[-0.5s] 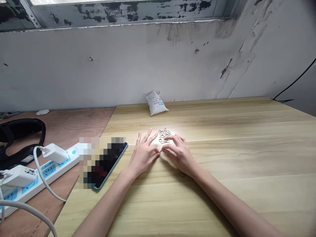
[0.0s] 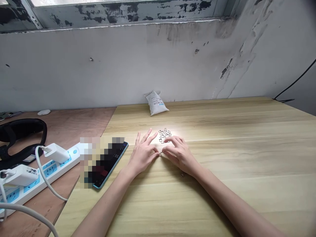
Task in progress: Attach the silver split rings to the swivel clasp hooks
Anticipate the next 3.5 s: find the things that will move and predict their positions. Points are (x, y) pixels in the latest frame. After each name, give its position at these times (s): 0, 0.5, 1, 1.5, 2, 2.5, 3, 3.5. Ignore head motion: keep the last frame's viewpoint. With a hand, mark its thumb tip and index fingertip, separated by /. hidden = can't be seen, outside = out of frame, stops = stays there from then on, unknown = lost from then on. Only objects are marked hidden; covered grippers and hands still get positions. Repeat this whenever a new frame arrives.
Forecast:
silver swivel clasp hook: (161, 153) (162, 148) (163, 151) (162, 151) (166, 145) (174, 142) (174, 142) hidden
silver split ring: hidden (161, 148) (162, 151) (161, 151) (163, 146) (172, 141) (172, 141) hidden
silver swivel clasp hook: hidden hidden hidden hidden (182, 167) (182, 167) (180, 166) (172, 157)
left hand: (159, 153)/(157, 156) (160, 146)/(160, 149) (162, 152)/(161, 151) (160, 152)/(159, 153) (156, 146)/(156, 147) (152, 159)/(151, 159) (153, 156)/(154, 156) (154, 152)/(154, 156)
right hand: (165, 150)/(164, 153) (165, 150)/(164, 152) (166, 151)/(164, 152) (166, 151)/(164, 153) (168, 147)/(168, 149) (185, 164)/(182, 165) (185, 165)/(185, 172) (170, 151)/(169, 154)

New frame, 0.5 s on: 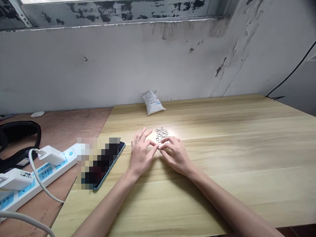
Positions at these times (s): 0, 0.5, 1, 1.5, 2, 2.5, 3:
silver swivel clasp hook: (159, 147) (160, 150) (159, 150) (163, 145) (171, 141) (171, 141) hidden
silver split ring: (158, 147) (159, 150) (158, 150) (160, 145) (169, 140) (169, 140) hidden
silver swivel clasp hook: hidden hidden hidden (179, 165) (179, 165) (177, 164) (169, 156)
left hand: (157, 146)/(157, 148) (159, 151)/(158, 150) (157, 151)/(156, 152) (153, 146)/(153, 146) (149, 158)/(149, 158) (150, 155)/(151, 155) (151, 151)/(151, 155)
right hand: (162, 149)/(161, 151) (162, 150)/(161, 151) (163, 150)/(161, 152) (165, 146)/(165, 148) (181, 162)/(178, 163) (181, 163)/(182, 170) (167, 150)/(166, 153)

